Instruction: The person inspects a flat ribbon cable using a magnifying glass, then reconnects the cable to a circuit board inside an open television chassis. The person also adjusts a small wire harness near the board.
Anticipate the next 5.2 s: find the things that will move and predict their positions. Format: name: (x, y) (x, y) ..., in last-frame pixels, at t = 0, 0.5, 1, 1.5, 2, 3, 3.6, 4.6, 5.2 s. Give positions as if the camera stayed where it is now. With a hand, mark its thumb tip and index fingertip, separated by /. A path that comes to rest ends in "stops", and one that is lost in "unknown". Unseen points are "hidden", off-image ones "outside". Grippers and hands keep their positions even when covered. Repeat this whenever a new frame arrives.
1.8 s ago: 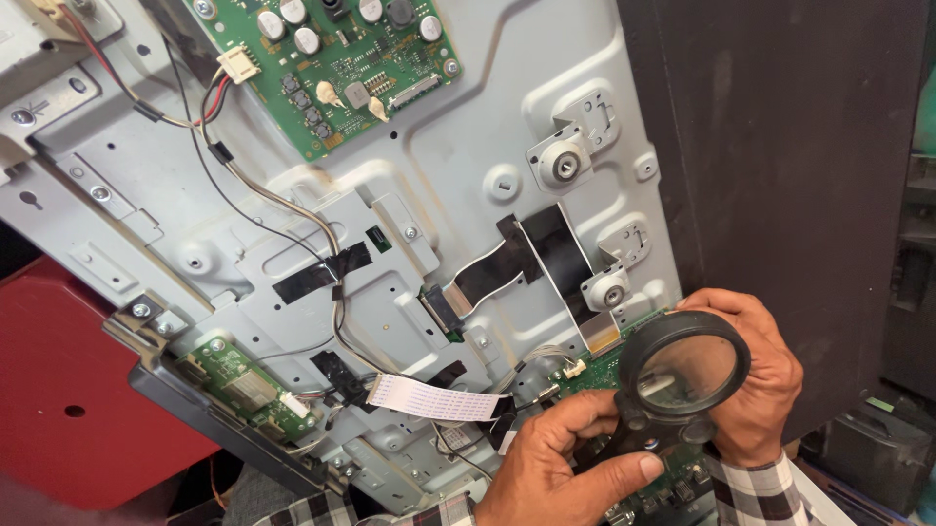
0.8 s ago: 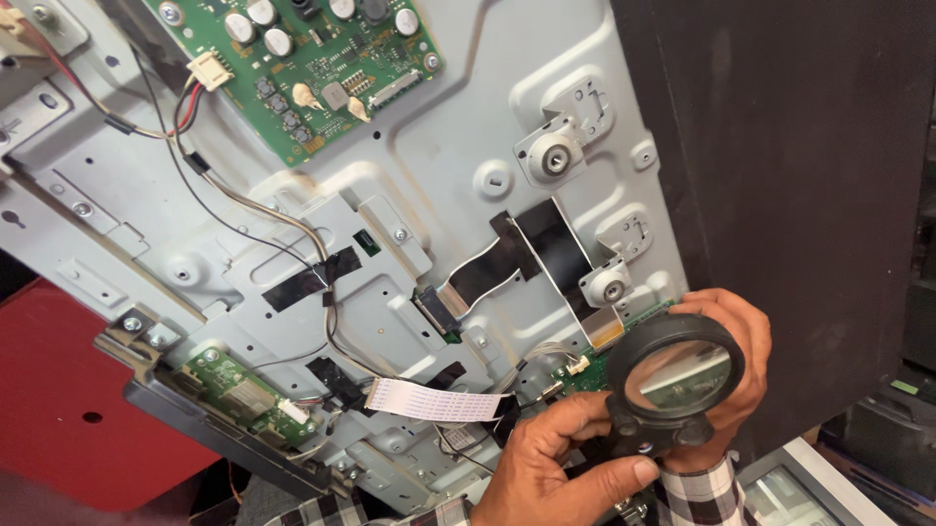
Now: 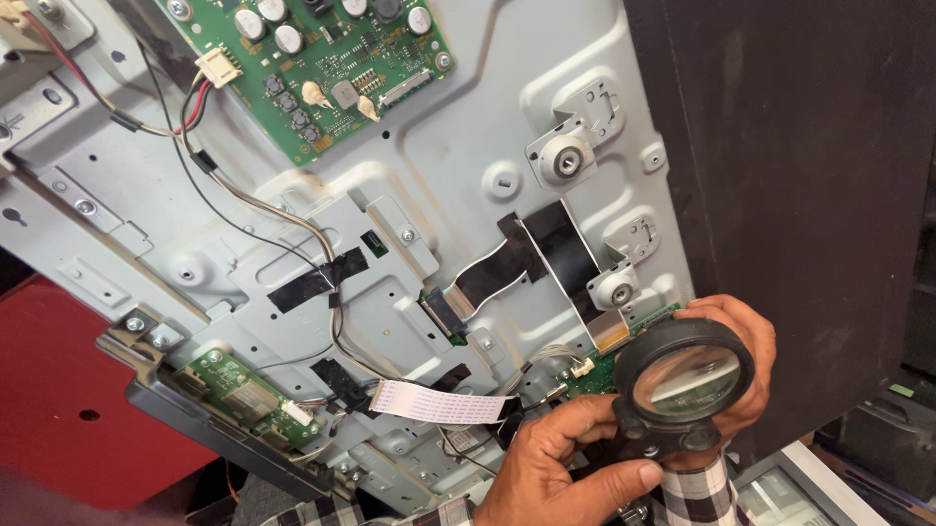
black magnifying glass: (670, 406) (670, 410) outside (586, 504) outside stops
black and white flat ribbon cable: (483, 409) (483, 409) (483, 409) (483, 409) (522, 384) (520, 505) outside (539, 183) (608, 159)
left hand: (649, 477)/(654, 414) (649, 481)/(652, 417) outside/(590, 525) outside/(531, 516) outside/(521, 515) outside/(620, 496) outside (688, 234)/(685, 213) (738, 240)/(740, 225)
right hand: (645, 359)/(674, 334) (641, 347)/(674, 327) (684, 363)/(701, 339) (611, 460)/(624, 446) (567, 481)/(580, 459) outside/(633, 516) outside (613, 392)/(599, 379) (606, 425)/(590, 409)

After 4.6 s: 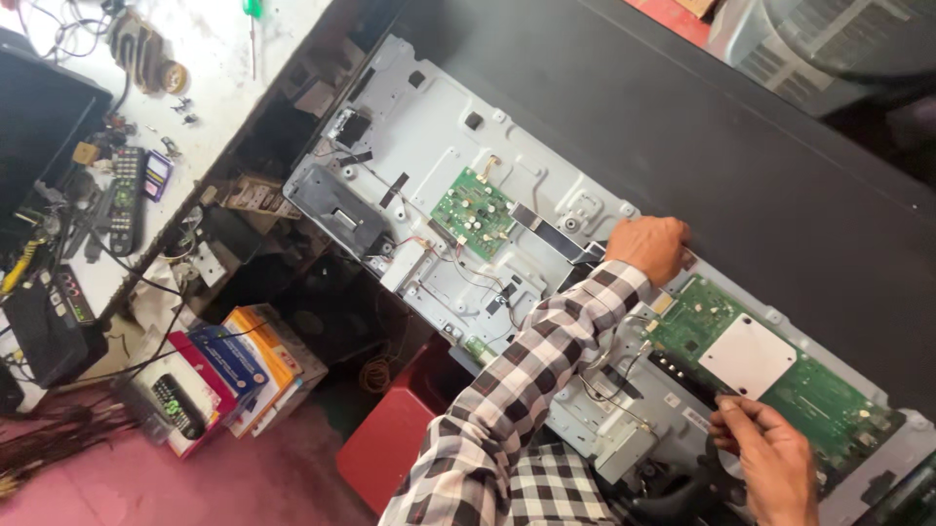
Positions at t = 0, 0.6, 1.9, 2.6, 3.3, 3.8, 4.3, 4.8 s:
black and white flat ribbon cable: (582, 254) (609, 231) (585, 245) (581, 272) (591, 257) (590, 250) (594, 247) (580, 241)
left hand: (685, 255)/(681, 246) (720, 248)/(718, 240) (566, 161)/(561, 159) (507, 263)/(500, 269) (523, 237)/(520, 247) (520, 237)/(515, 243) (523, 231)/(523, 238) (667, 263)/(671, 247)
right hand: (728, 404)/(719, 401) (726, 429)/(714, 423) (696, 404)/(688, 398) (655, 312)/(682, 301) (682, 280)/(686, 274) (673, 257)/(677, 253) (680, 276)/(687, 261) (696, 288)/(697, 273)

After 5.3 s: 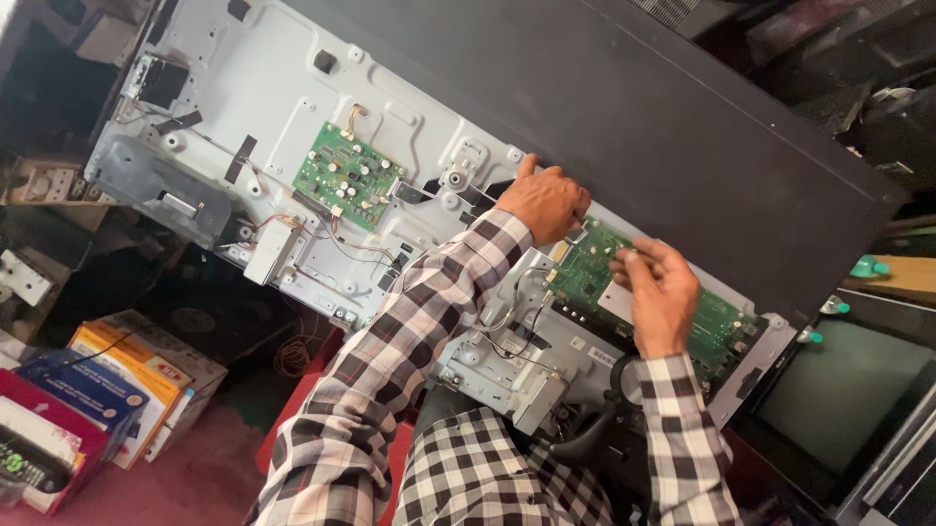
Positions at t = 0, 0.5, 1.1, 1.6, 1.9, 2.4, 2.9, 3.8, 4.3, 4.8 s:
right hand: (632, 256)/(634, 241) (646, 299)/(649, 287) (642, 289)/(644, 280) (583, 237)/(596, 214) (583, 242)/(591, 220) (582, 241)/(592, 218) (580, 245)/(591, 222) stops

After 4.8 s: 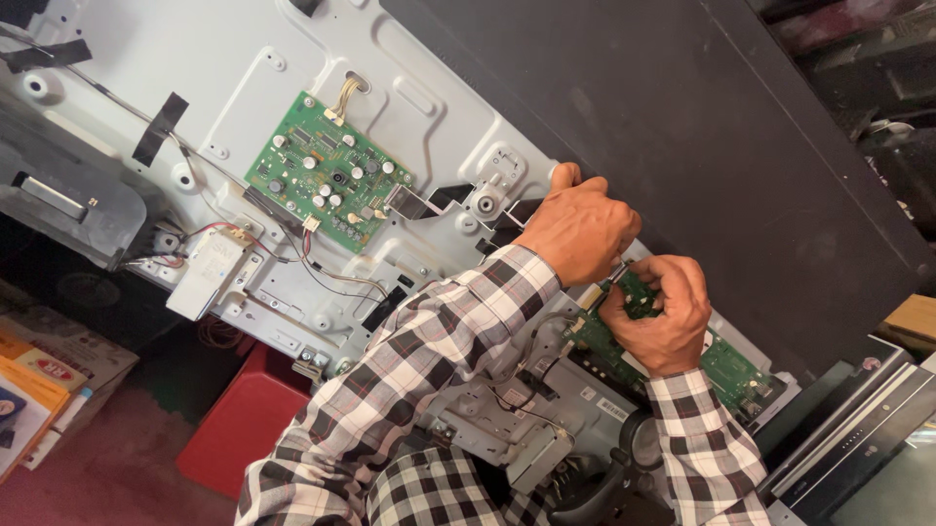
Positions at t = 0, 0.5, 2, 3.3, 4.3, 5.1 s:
black and white flat ribbon cable: (499, 224) (498, 222) (500, 225) (499, 228) (500, 226) (454, 266)
left hand: (608, 255)/(611, 251) (608, 254)/(613, 251) (607, 257)/(609, 254) (611, 257)/(605, 258) (622, 251)/(631, 244) (286, 316)/(271, 302)
right hand: (615, 290)/(637, 268) (616, 289)/(638, 268) (615, 290)/(638, 267) (615, 289)/(640, 268) (639, 295)/(660, 271) (337, 262)/(342, 221)

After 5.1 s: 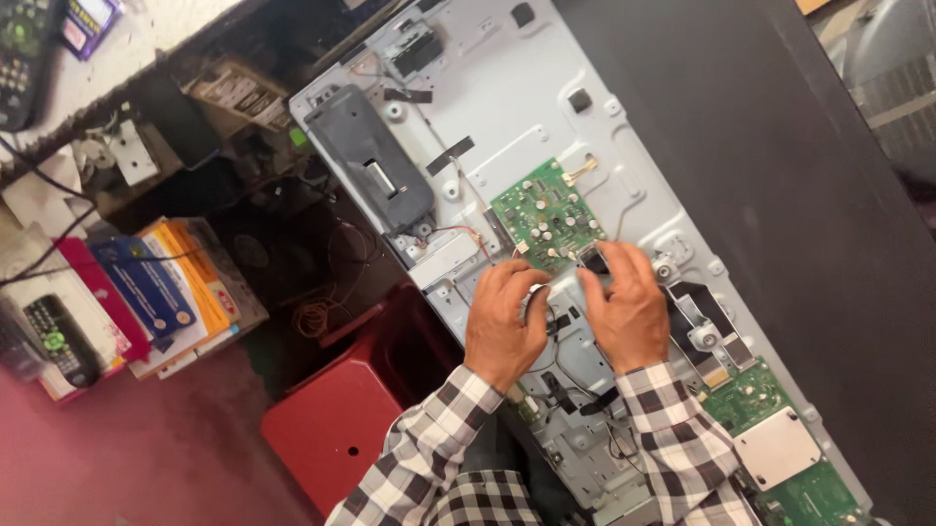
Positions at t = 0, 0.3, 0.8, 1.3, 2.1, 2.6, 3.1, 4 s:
black and white flat ribbon cable: (684, 304) (681, 299) (676, 297) (672, 297) (675, 287) (679, 285) stops
left hand: (543, 294)/(543, 278) (554, 291)/(551, 278) (552, 281)/(548, 276) (551, 282)/(547, 274) (580, 236)/(589, 234) (571, 236)/(592, 228) (570, 235)/(590, 225) (565, 236)/(586, 222)

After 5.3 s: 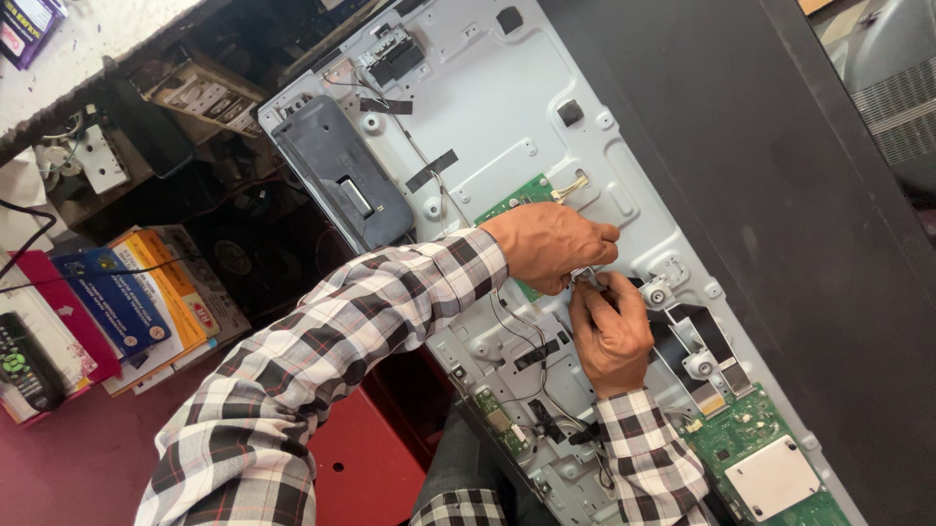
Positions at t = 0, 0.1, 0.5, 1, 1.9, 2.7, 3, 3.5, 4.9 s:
left hand: (554, 276)/(585, 257) (555, 276)/(586, 257) (554, 276)/(586, 258) (551, 281)/(587, 259) (553, 267)/(578, 250) (522, 321)/(528, 291) (529, 408)/(477, 364) outside (267, 281)/(271, 269)
right hand: (576, 293)/(584, 277) (576, 294)/(585, 277) (577, 292)/(585, 277) (574, 293)/(581, 278) (568, 301)/(597, 272) (575, 306)/(604, 279) (836, 437)/(870, 431) outside (361, 402)/(367, 367)

